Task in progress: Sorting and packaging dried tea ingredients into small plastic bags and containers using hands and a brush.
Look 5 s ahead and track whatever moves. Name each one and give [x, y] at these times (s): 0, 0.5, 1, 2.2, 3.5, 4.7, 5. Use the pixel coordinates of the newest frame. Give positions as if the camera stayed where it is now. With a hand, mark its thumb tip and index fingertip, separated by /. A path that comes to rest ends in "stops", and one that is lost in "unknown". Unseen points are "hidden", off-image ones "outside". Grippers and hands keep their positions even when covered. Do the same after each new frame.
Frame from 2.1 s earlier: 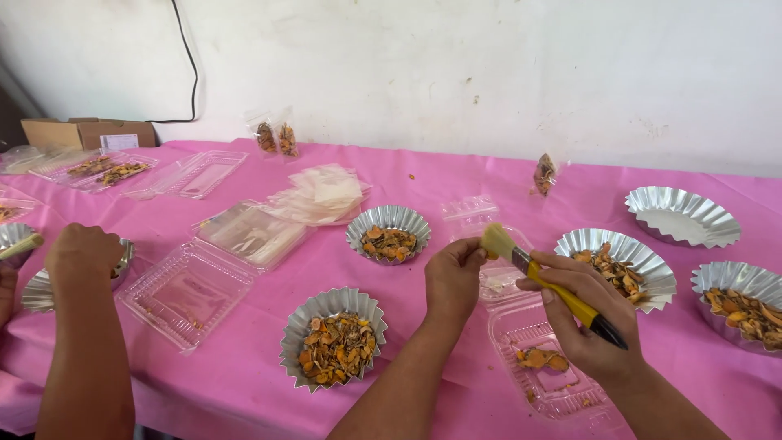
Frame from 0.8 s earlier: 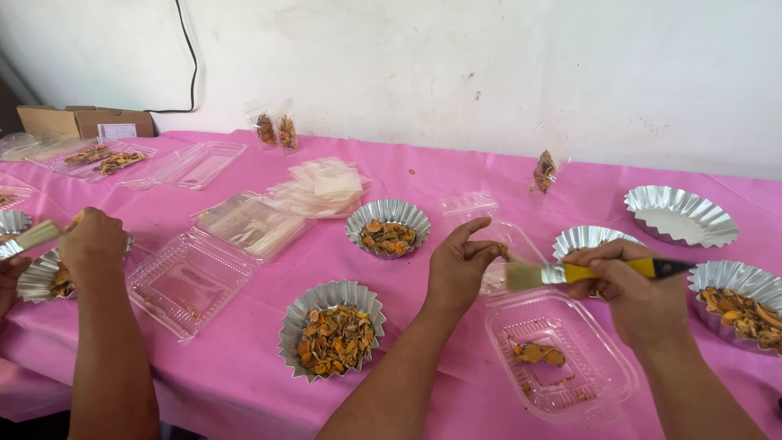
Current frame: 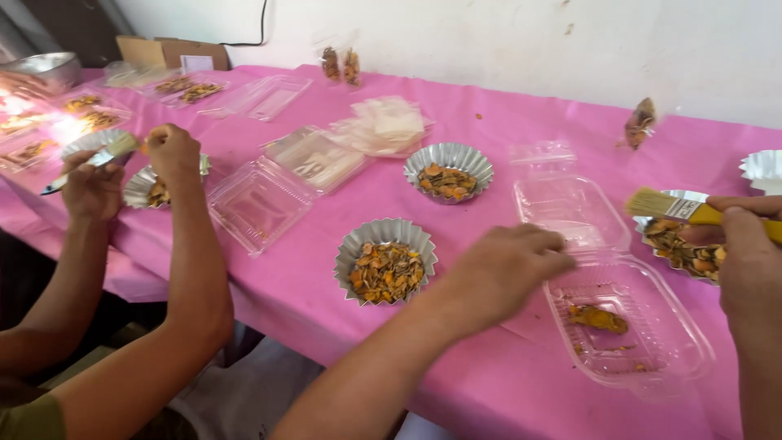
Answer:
yellow-handled brush: [721, 218] [693, 224] [689, 223] [695, 228] [740, 208] [662, 223] [665, 216]
long orange dried slice: hidden hidden hidden [382, 250] [579, 202] [620, 215] [593, 214]
left hand: [544, 276]/[571, 263] [366, 283]/[367, 282] [363, 278]/[380, 275] [354, 261]/[373, 261] [564, 211]/[573, 204] [611, 223]/[619, 209] [588, 213]/[590, 202]
right hand: [732, 213]/[715, 203] [697, 215]/[684, 208] [698, 212]/[685, 208] [693, 214]/[680, 208] [737, 198]/[720, 193] [641, 237]/[633, 217] [638, 234]/[642, 207]

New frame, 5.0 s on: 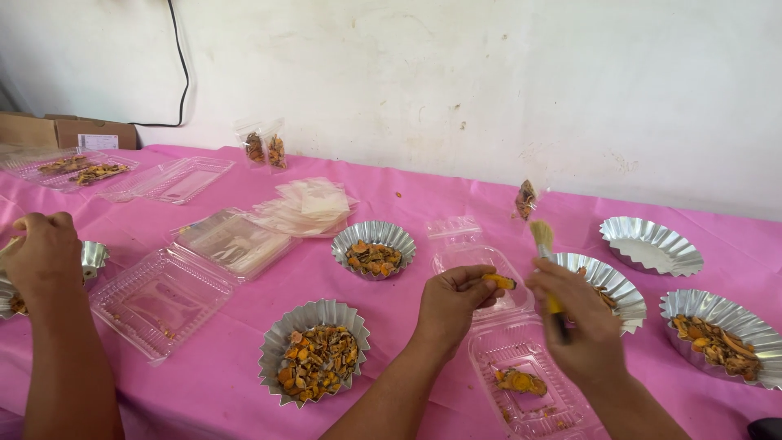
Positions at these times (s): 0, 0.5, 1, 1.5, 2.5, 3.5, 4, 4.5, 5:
yellow-handled brush: [550, 282] [589, 287] [569, 289] [624, 270] [566, 269] [578, 276] [580, 299] [566, 285] [580, 281]
long orange dried slice: [499, 281] [494, 277] [505, 284] [517, 292] [555, 389] stops
small brownish dried slice: hidden hidden hidden hidden hidden hidden [467, 303] [483, 292] [490, 285]
left hand: [494, 281]/[494, 270] [486, 281]/[488, 263] [488, 285]/[486, 258] [504, 297]/[502, 258] [286, 343]/[293, 350] [290, 335]/[302, 339] [459, 305]/[465, 298] [476, 297]/[482, 293] [483, 295]/[486, 289]
right hand: [534, 299]/[532, 276] [570, 288]/[565, 273] [563, 285]/[558, 284] [611, 255]/[608, 261] [572, 259]/[551, 284] [573, 264]/[568, 267] [573, 298]/[563, 291] [559, 283]/[553, 277] [562, 282]/[556, 270]

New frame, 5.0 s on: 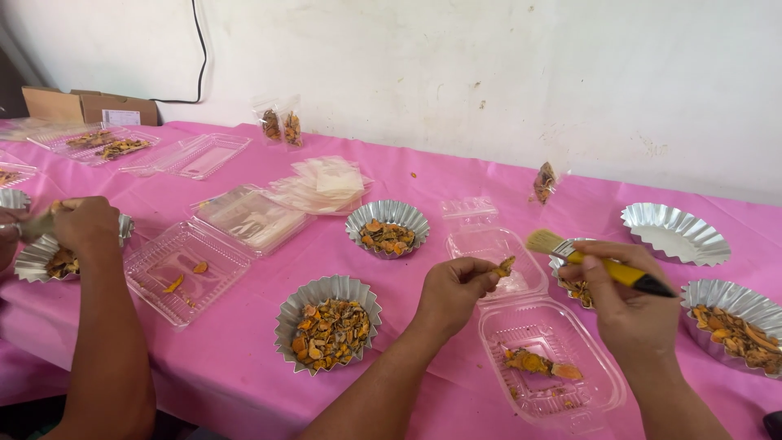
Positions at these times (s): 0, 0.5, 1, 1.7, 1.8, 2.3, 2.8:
yellow-handled brush: [599, 263] [555, 283] [592, 288] [593, 281] [597, 274] [613, 263] [606, 267]
small brownish dried slice: [505, 265] [522, 273] [509, 272] [492, 271] [505, 274] [531, 307] [560, 345]
left hand: [497, 276]/[501, 270] [513, 284]/[517, 267] [487, 276]/[498, 263] [492, 273]/[494, 263] [495, 274]/[497, 264] [554, 376]/[543, 352] [369, 290]/[364, 298]
right hand: [580, 263]/[574, 251] [534, 290]/[531, 279] [575, 293]/[568, 278] [578, 278]/[571, 269] [583, 269]/[578, 260] [606, 253]/[603, 249] [593, 260]/[589, 255]

